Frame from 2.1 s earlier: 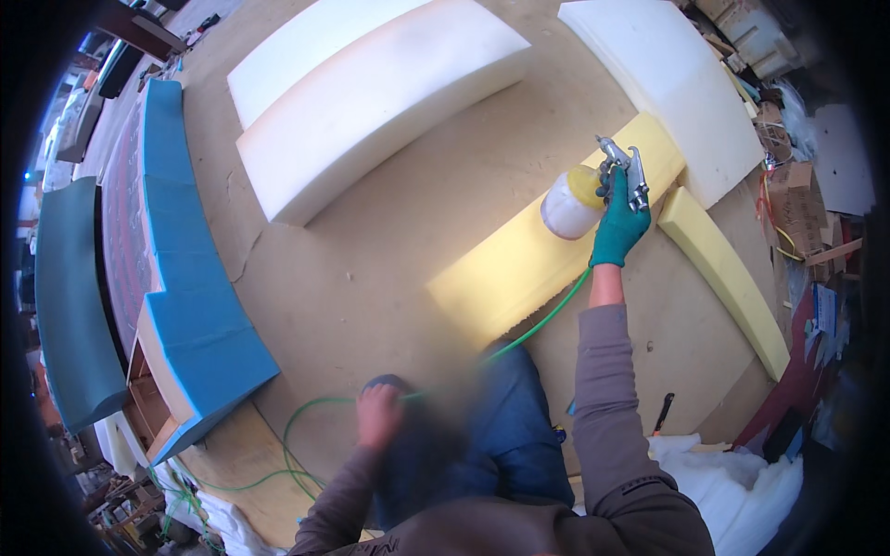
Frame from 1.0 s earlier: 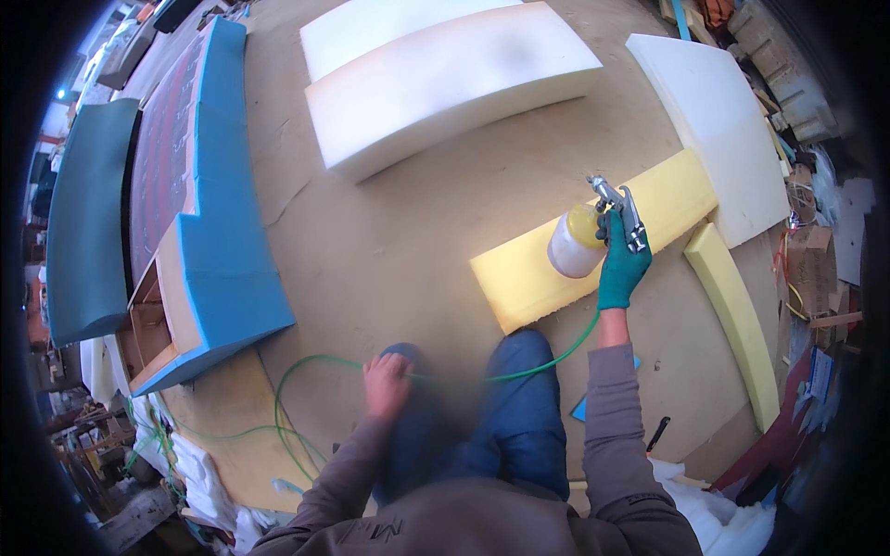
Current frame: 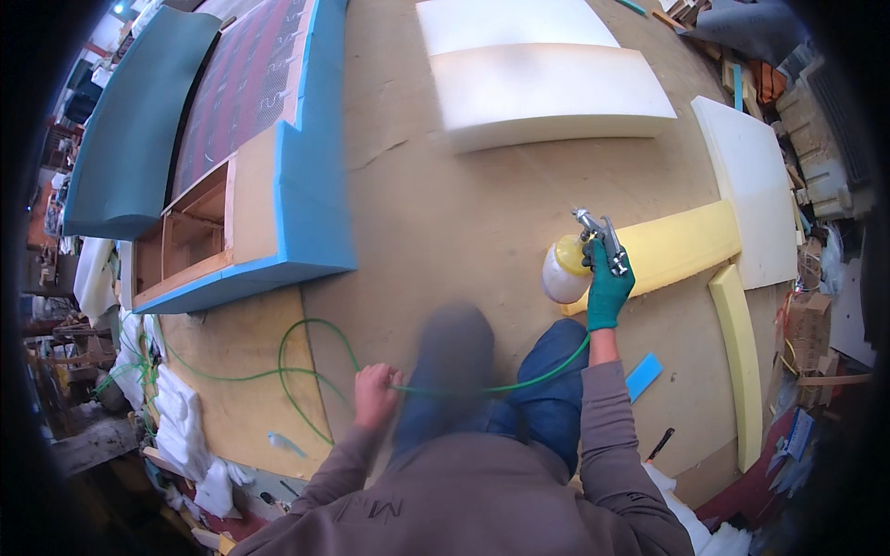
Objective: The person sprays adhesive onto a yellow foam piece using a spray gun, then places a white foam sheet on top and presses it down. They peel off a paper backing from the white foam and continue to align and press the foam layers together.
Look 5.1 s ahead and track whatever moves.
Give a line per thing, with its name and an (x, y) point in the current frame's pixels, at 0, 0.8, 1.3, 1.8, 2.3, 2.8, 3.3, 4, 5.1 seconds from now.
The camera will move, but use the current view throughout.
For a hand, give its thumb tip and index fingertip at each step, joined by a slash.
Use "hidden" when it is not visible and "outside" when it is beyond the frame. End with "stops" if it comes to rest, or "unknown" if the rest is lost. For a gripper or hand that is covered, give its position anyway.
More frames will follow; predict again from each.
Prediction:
spray gun with plastic cup: (581, 256) (564, 279) (595, 283) (632, 286) (661, 287) (683, 289) (692, 291) (687, 292) (592, 289)
green air hose: (338, 331) (331, 338) (347, 342) (365, 342) (386, 343) (400, 349) (404, 354) (398, 355) (356, 349)
left hand: (400, 376)/(394, 379) (390, 380)/(383, 382) (403, 377)/(395, 379) (421, 373)/(413, 374) (446, 369)/(437, 369) (460, 370)/(455, 366) (467, 370)/(466, 365) (457, 376)/(457, 370) (420, 384)/(414, 381)
right hand: (594, 243)/(596, 241) (571, 263)/(572, 263) (607, 269)/(605, 272) (650, 274)/(644, 275) (679, 278)/(675, 275) (702, 281)/(698, 278) (712, 284)/(710, 279) (705, 287)/(700, 283) (605, 279)/(604, 276)

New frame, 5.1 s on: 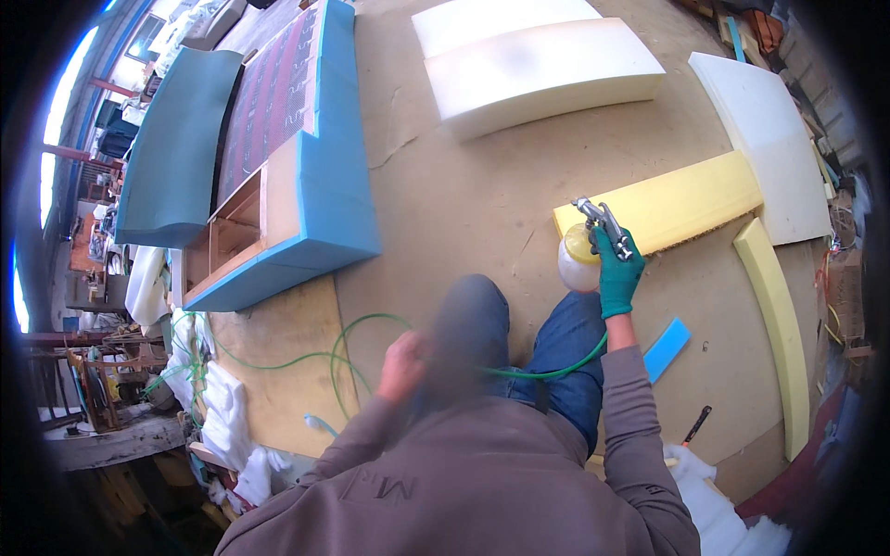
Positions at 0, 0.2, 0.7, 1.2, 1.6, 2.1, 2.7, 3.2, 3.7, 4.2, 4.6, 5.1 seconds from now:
spray gun with plastic cup: (588, 242) (583, 243) (582, 245) (615, 241) (659, 245) (647, 251) (616, 254) (663, 251) (696, 253) (695, 256) (686, 259) (634, 254)
green air hose: (373, 316) (372, 316) (375, 315) (382, 315) (390, 315) (390, 317) (388, 315) (396, 315) (400, 320) (401, 321) (399, 322) (383, 319)
left hand: (433, 348)/(427, 346) (431, 350)/(426, 347) (431, 350)/(425, 347) (435, 345)/(430, 343) (443, 344)/(438, 342) (443, 347)/(437, 344) (440, 347)/(434, 345) (451, 344)/(446, 341) (454, 348)/(453, 341) (458, 348)/(456, 342) (458, 350)/(455, 344) (446, 350)/(441, 345)
right hand: (599, 230)/(599, 228) (589, 231)/(592, 228) (585, 232)/(589, 228) (627, 229)/(626, 230) (674, 232)/(671, 231) (658, 239)/(655, 240) (619, 243)/(619, 238) (674, 239)/(670, 242) (712, 245)/(707, 244) (711, 248)/(707, 247) (699, 248)/(694, 248) (641, 240)/(639, 242)

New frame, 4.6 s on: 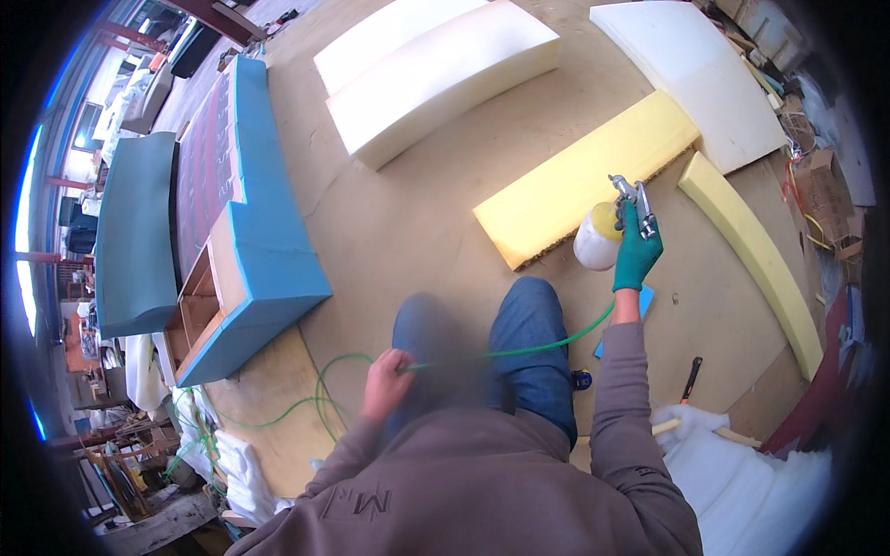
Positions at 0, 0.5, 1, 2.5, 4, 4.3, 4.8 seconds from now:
spray gun with plastic cup: (615, 221) (555, 233) (508, 239) (574, 193) (202, 296) stops
green air hose: (350, 356) (343, 356) (339, 357) (321, 374) (306, 371) stops
left hand: (412, 369)/(408, 364) (403, 372)/(397, 368) (398, 375)/(393, 372) (393, 387)/(390, 377) (229, 313)/(218, 315) (300, 270)/(294, 264) (393, 96)/(385, 86)
right hand: (629, 204)/(625, 206) (562, 215)/(562, 218) (512, 226)/(516, 222) (592, 176)/(587, 168) (424, 235)/(430, 211) (570, 183)/(587, 169) (574, 170)/(598, 163)

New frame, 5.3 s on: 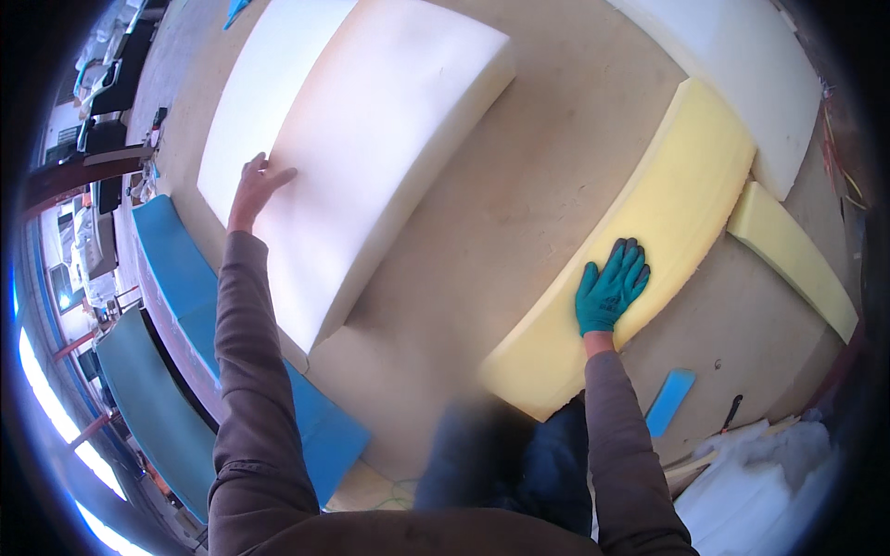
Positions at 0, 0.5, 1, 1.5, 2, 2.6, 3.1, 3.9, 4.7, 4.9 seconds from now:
wide yellow foam piece: (631, 256) (631, 256) (644, 255) (634, 268) (636, 281) (754, 273) (726, 253) stops
narrow white foam block: (373, 160) (370, 174) (487, 228) (494, 236) (494, 236) (494, 236) (494, 236) (501, 250) (517, 262) (509, 259)
large white foam slab: (257, 86) (257, 86) (257, 86) (257, 86) (257, 86) (257, 86) (257, 86) (257, 86) (398, 184) (393, 175)
left hand: (293, 172)/(263, 157) (258, 204)/(239, 199) (421, 336)/(399, 339) (465, 392)/(468, 390) (481, 369)/(495, 369) (498, 367)/(507, 366) (434, 321)/(417, 311) (374, 225)/(359, 205) (376, 201)/(362, 175) (379, 202)/(362, 177)
right hand: (591, 263)/(621, 240) (592, 264)/(620, 240) (644, 269)/(644, 247) (703, 171)/(727, 159) (662, 270)/(660, 259) (784, 308)/(784, 297) (524, 269)/(540, 230) (431, 292)/(416, 262) (446, 313)/(427, 279) (441, 308)/(424, 276)

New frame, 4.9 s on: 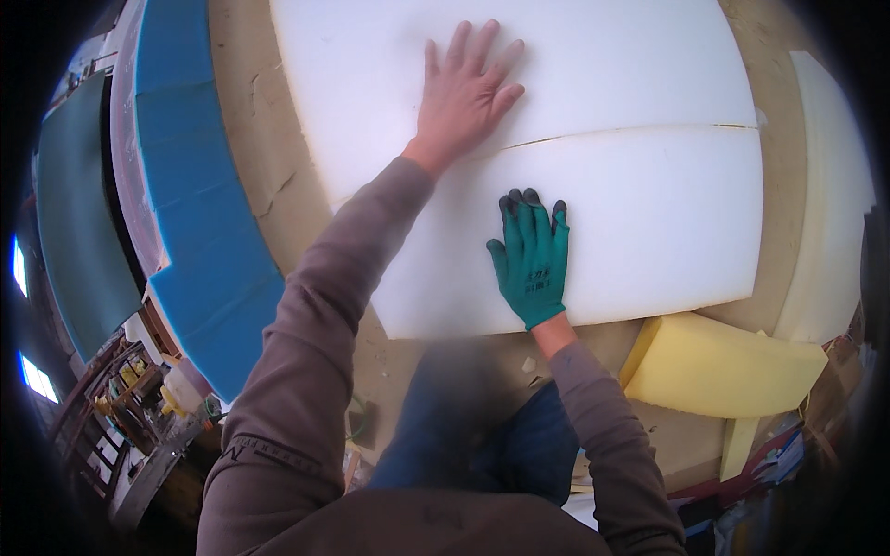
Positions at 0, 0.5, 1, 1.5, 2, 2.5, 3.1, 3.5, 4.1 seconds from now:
narrow white foam block: (570, 231) (571, 230) (578, 221) (572, 218) (594, 217) (601, 207) (609, 203) (629, 200) (608, 211)
large white foam slab: (512, 63) (498, 53) (497, 41) (499, 34) (513, 24) outside outside outside outside
left hand: (518, 87)/(521, 46) (601, 91)/(616, 58) (598, 90)/(620, 60) (573, 130)/(581, 83) (639, 122)/(649, 79) (740, 85)/(741, 74) (729, 85)/(737, 79) (735, 97)/(728, 87) (732, 111)/(720, 94)
right hand: (494, 244)/(505, 200) (557, 203)/(580, 161) (556, 209)/(575, 167) (573, 206)/(614, 174) (732, 260)/(754, 272) (729, 273)/(728, 263) (738, 273)/(737, 260) (749, 248)/(764, 255) (716, 131)/(718, 144)

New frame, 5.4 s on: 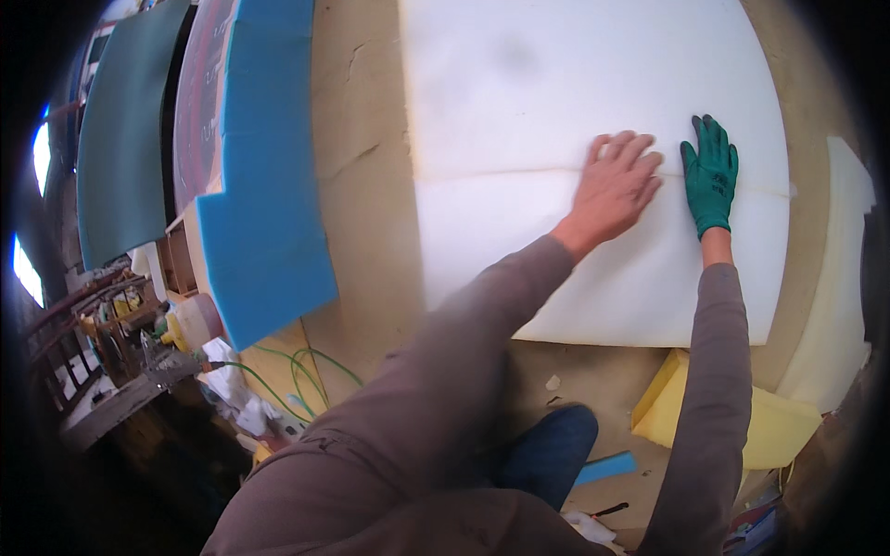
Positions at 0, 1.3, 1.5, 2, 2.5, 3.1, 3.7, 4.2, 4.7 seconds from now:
narrow white foam block: (612, 264) (612, 264) (612, 264) (612, 264) (612, 264) (616, 247) (606, 241) (637, 235) (621, 208)
large white foam slab: (584, 81) (584, 81) (584, 81) (584, 81) (584, 81) (607, 61) (602, 48) (618, 24) (597, 35)
left hand: (645, 182)/(650, 159) (424, 196)/(413, 185) (488, 170)/(463, 132) (528, 148)/(511, 103) (576, 168)/(568, 121) (435, 219)/(411, 196) (425, 199)/(443, 201) (395, 134)/(423, 142) (489, 55)/(470, 34)
right hand: (684, 143)/(697, 117) (526, 146)/(538, 118) (533, 135)/(561, 94) (649, 105)/(685, 91) (648, 131)/(685, 113) (723, 299)/(738, 318) (700, 314)/(691, 294) (752, 367)/(749, 342) (714, 290)/(714, 277)

